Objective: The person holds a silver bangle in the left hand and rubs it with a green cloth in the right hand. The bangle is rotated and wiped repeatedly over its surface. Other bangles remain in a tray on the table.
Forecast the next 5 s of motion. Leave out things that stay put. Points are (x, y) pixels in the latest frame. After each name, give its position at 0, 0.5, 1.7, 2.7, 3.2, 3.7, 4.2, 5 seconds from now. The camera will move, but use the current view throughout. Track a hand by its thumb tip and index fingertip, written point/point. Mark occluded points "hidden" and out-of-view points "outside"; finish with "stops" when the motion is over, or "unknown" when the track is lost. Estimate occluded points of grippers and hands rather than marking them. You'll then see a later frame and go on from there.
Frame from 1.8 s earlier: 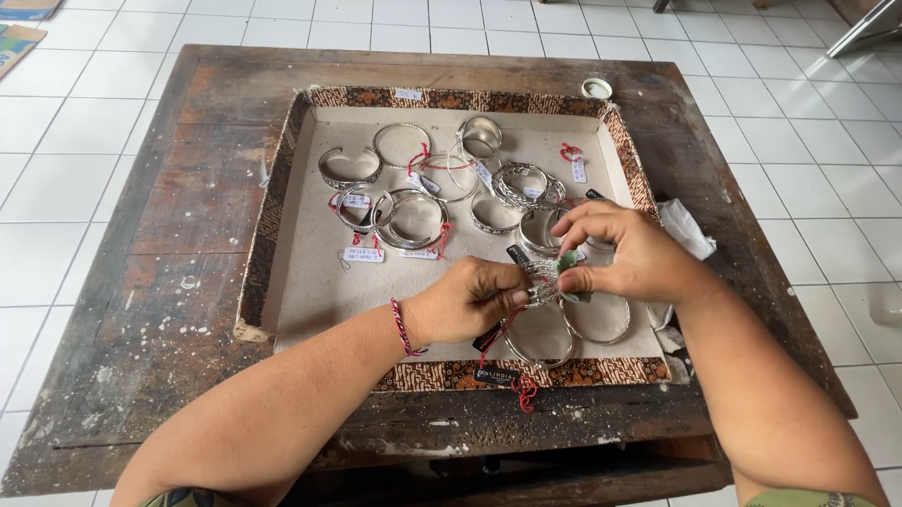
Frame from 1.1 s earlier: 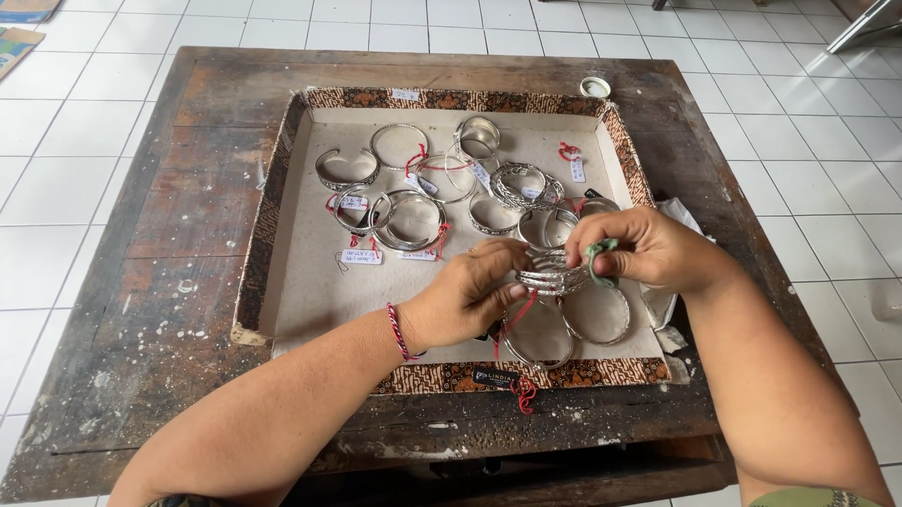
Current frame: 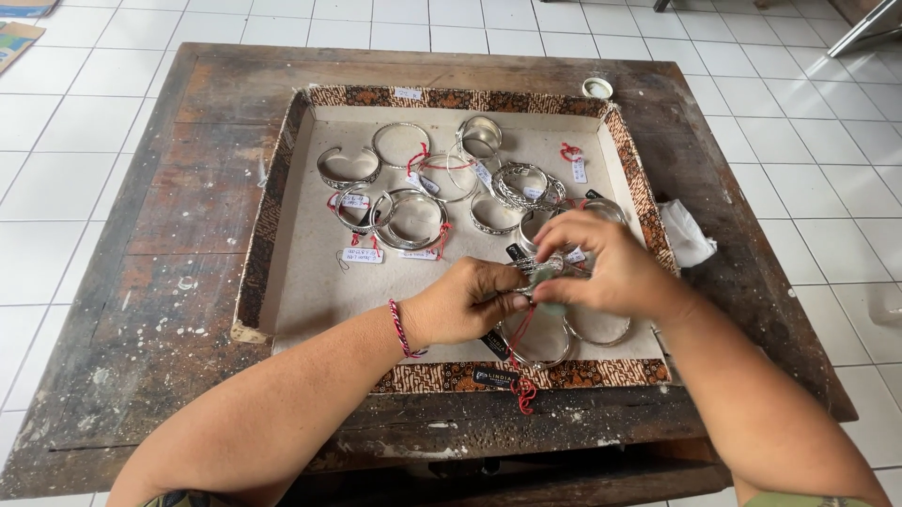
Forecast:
small green polishing cloth: (552, 280) (544, 282) (546, 284) (547, 284) (559, 279) (563, 278) (579, 268) (568, 275)
left hand: (528, 295)/(509, 309) (529, 298)/(508, 312) (524, 300)/(505, 315) (525, 301)/(509, 315) (528, 300)/(510, 315) (524, 299)/(515, 313) (533, 301)/(536, 312) (530, 306)/(517, 320)
right hand: (534, 294)/(537, 266) (529, 296)/(535, 259) (529, 304)/(533, 272) (535, 299)/(540, 268) (539, 301)/(543, 268) (550, 286)/(551, 282) (569, 283)/(570, 278) (536, 304)/(527, 253)

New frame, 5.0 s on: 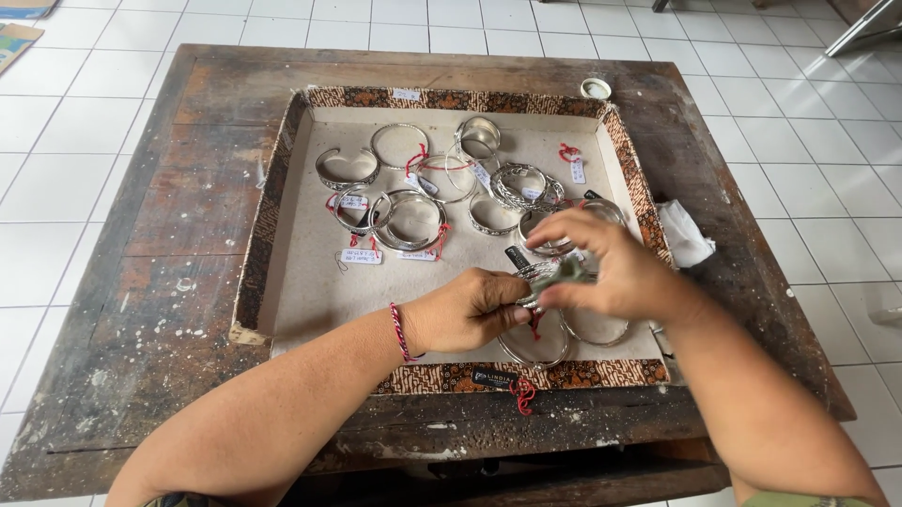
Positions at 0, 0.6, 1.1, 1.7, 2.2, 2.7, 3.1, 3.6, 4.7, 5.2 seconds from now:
small green polishing cloth: (567, 273) (564, 267) (549, 285) (563, 264) (545, 283) (565, 265) (555, 268) (545, 284) (561, 264) (551, 294)
right hand: (535, 303)/(526, 251) (554, 274)/(548, 213) (519, 314)/(507, 257) (548, 293)/(533, 227) (520, 319)/(507, 253) (552, 294)/(539, 227) (540, 303)/(527, 233) (531, 321)/(514, 246) (555, 298)/(542, 226) (533, 330)/(521, 291)

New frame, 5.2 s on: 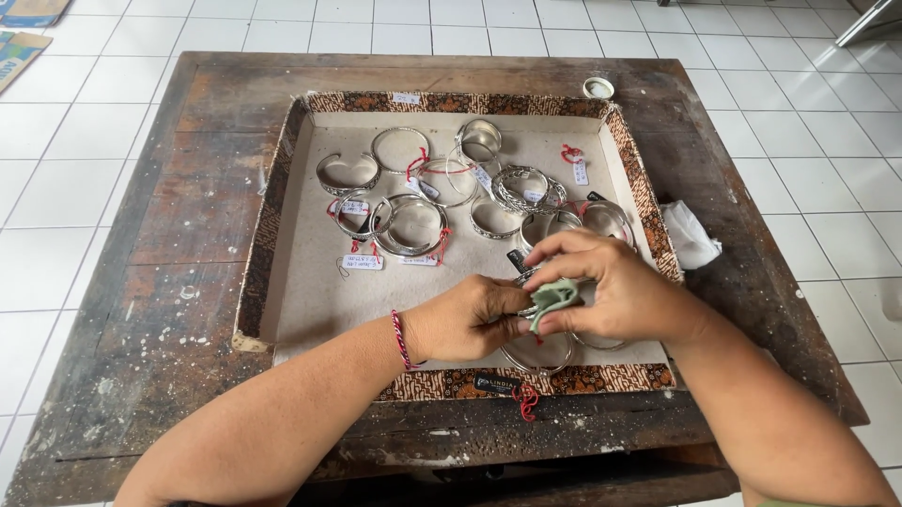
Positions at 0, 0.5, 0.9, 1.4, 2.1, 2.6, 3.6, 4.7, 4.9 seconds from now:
small green polishing cloth: (554, 297) (552, 313) (548, 311) (573, 291) (562, 294) (552, 301) (559, 294) (541, 314) (567, 284)
right hand: (536, 333)/(524, 295) (544, 318)/(533, 292) (547, 315)/(546, 301) (560, 294)/(570, 285) (553, 294)/(570, 286) (543, 303)/(558, 296) (550, 290)/(565, 284) (536, 311)/(547, 303) (562, 277)/(575, 273)

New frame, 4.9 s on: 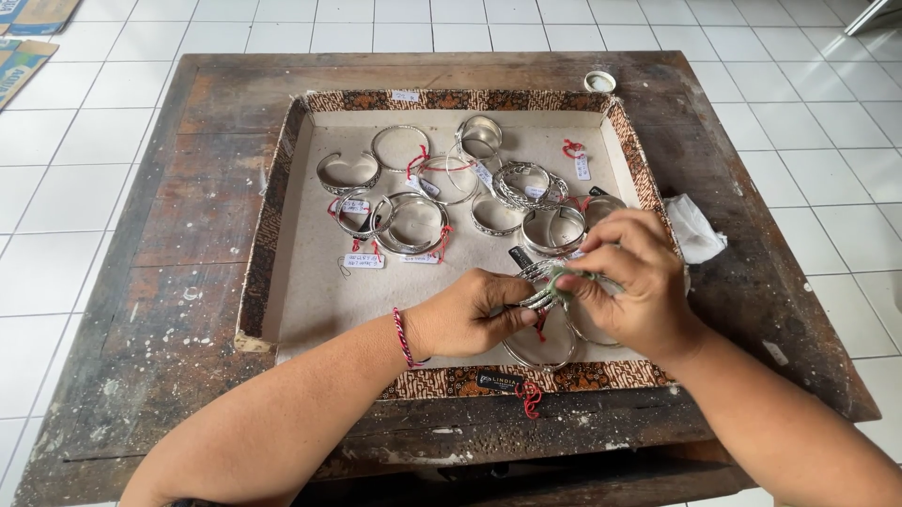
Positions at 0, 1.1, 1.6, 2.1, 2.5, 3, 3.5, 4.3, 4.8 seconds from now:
small green polishing cloth: (565, 282) (544, 300) (546, 295) (553, 289) (535, 304) (546, 299) (554, 287) (527, 316) (555, 291)
right hand: (560, 275)/(573, 270) (544, 297)/(556, 287) (543, 293)/(553, 285) (553, 287)/(565, 280) (536, 312)/(542, 298) (551, 291)/(555, 292) (558, 278)/(564, 277) (529, 309)/(533, 308) (563, 281)/(569, 276)

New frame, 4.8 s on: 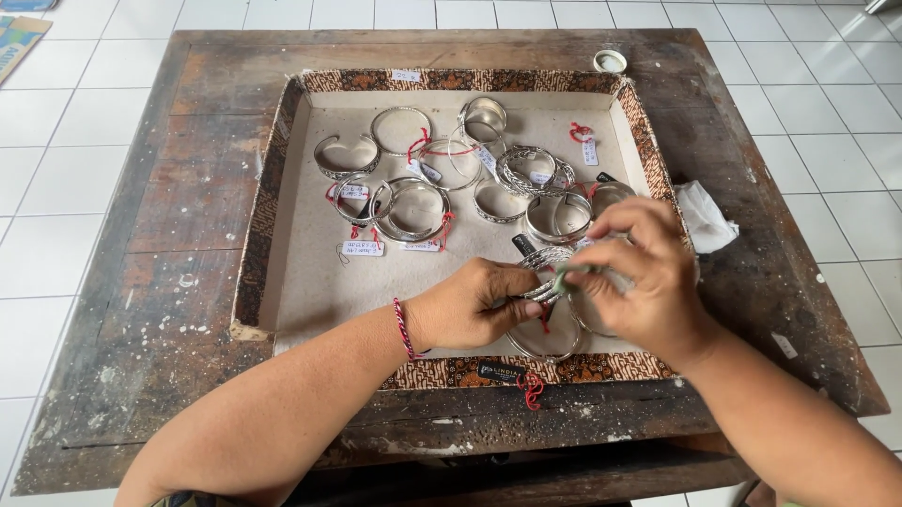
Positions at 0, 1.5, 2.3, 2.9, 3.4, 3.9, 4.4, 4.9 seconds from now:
small green polishing cloth: (562, 277) (540, 305) (551, 292) (539, 305) (560, 277) (544, 298) (549, 298) (560, 279)
right hand: (571, 267)/(578, 262) (538, 307)/(541, 305) (556, 284)/(562, 278) (537, 304)/(543, 302) (567, 267)/(576, 262) (550, 295)/(556, 290) (548, 296)/(555, 292) (566, 272)/(576, 270)

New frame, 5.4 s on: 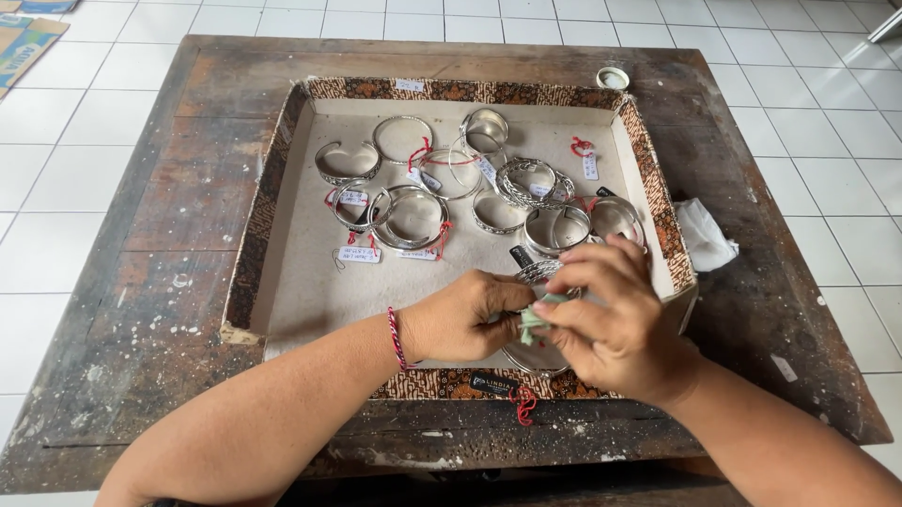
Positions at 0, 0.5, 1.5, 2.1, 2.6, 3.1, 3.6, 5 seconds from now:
small green polishing cloth: (537, 317) (570, 290) (564, 297) (546, 315) (579, 294) (550, 307) (556, 305) (550, 315)
right hand: (534, 320)/(541, 319) (578, 285)/(588, 286) (569, 301)/(584, 289) (552, 320)/(546, 309) (578, 288)/(584, 274) (549, 310)/(552, 292) (554, 310)/(556, 288) (550, 322)/(549, 303)

